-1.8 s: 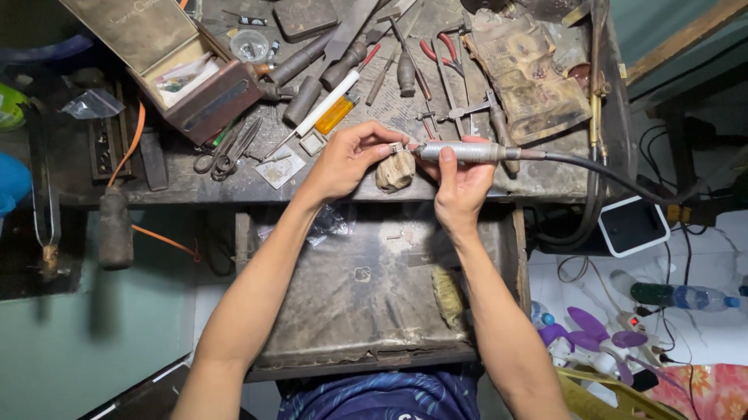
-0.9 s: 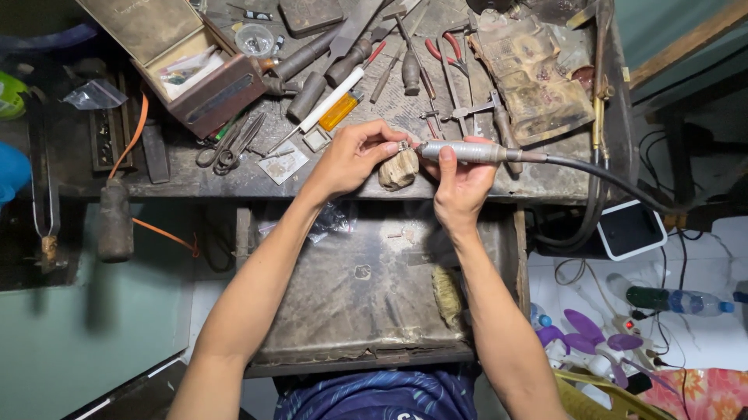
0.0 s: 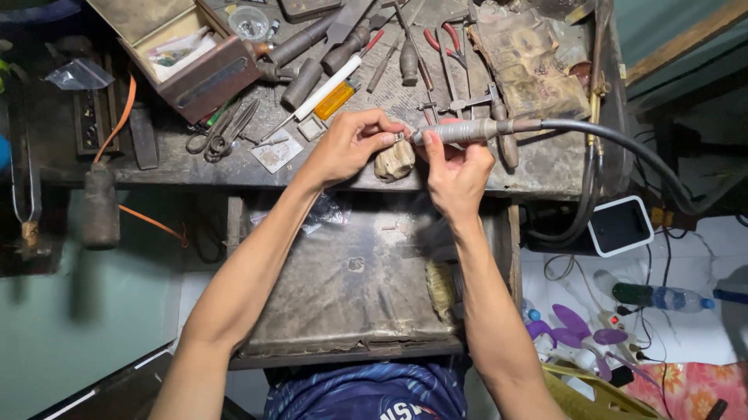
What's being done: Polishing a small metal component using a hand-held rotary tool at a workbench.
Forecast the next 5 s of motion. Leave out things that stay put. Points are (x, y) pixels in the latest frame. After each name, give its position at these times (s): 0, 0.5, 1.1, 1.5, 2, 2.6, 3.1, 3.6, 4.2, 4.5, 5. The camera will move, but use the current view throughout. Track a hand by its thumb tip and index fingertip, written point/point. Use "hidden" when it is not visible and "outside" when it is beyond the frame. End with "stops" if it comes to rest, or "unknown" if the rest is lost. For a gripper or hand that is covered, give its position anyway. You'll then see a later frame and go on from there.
right hand: (427, 136)/(446, 128) (430, 141)/(447, 136) (430, 136)/(442, 134) (436, 142)/(446, 141) (434, 144)/(444, 146) (435, 144)/(443, 145) (436, 143)/(444, 145) (435, 143)/(443, 145) (423, 135)/(433, 130) (429, 135)/(442, 128) (435, 137)/(447, 130)

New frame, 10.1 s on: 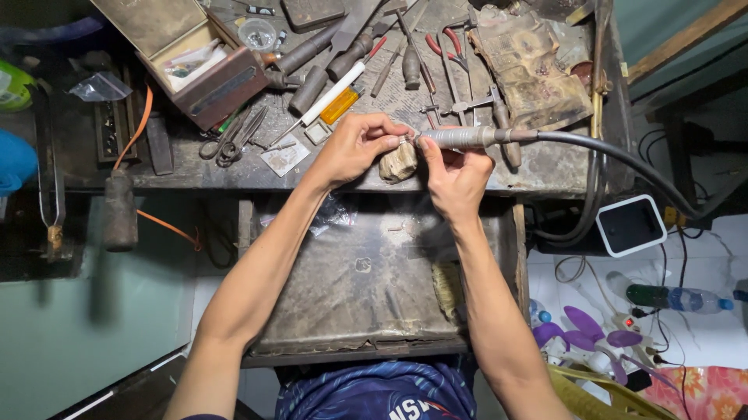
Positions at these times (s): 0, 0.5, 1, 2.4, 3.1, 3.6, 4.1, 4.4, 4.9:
left hand: (400, 140)/(405, 130) (399, 140)/(404, 131) (399, 140)/(404, 132) (401, 140)/(401, 133) (401, 141)/(401, 133) (400, 141)/(401, 132) (401, 141)/(400, 133) (401, 140)/(400, 132) (397, 140)/(408, 115)

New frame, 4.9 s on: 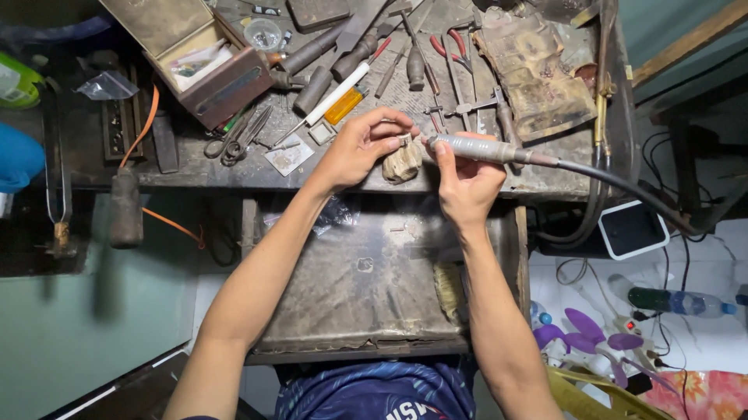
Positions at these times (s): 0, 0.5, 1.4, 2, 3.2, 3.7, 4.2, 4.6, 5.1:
silver rotary tool handpiece: (477, 149) (487, 150) (482, 152) (478, 153) (466, 163) (468, 165) (479, 160) (483, 160) (477, 157)
small silver ring: (406, 139) (396, 132) (384, 141) (384, 141) (384, 141) (384, 141) (396, 138) (407, 135) (410, 140)
white wax stick: (338, 93) (338, 93) (339, 91) (339, 90) (391, 134) (364, 115) (330, 110) stops
left hand: (402, 142)/(413, 118) (396, 137)/(398, 105) (308, 116)/(315, 108) (317, 116)/(326, 102) (391, 129)/(395, 128) (367, 110)/(366, 110) (389, 150)/(401, 134) (402, 140)/(411, 110) (406, 141)/(411, 126)
right hand: (445, 142)/(458, 139) (449, 138)/(462, 133) (445, 141)/(462, 136) (442, 144)/(459, 137) (428, 153)/(447, 145) (427, 156)/(443, 147) (458, 148)/(474, 145) (459, 149)/(478, 145) (453, 148)/(471, 138)

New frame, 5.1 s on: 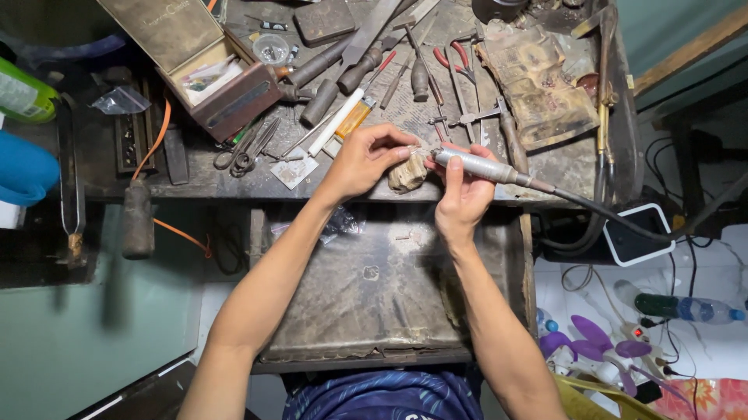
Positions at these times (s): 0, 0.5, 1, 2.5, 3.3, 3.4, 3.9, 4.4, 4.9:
silver rotary tool handpiece: (480, 167) (475, 166) (473, 164) (470, 161) (464, 161) (463, 162) (483, 163) (477, 155) (472, 141)
right hand: (456, 158)/(474, 148) (444, 156)/(457, 150) (439, 155)/(452, 149) (432, 155)/(447, 150) (427, 155)/(444, 148) (427, 153)/(443, 147) (453, 154)/(466, 148) (457, 144)/(473, 144) (486, 109)/(469, 135)

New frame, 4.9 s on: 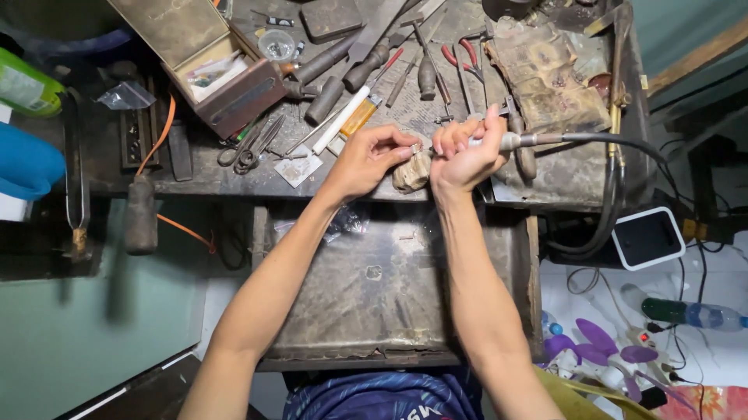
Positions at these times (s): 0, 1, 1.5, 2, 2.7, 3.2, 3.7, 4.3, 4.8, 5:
right hand: (498, 109)/(479, 136) (466, 114)/(467, 139) (467, 114)/(468, 139) (470, 118)/(470, 143) (474, 121)/(475, 142) (462, 113)/(466, 139) (461, 113)/(465, 139) (464, 118)/(466, 143) (475, 120)/(475, 146) (473, 120)/(474, 145)

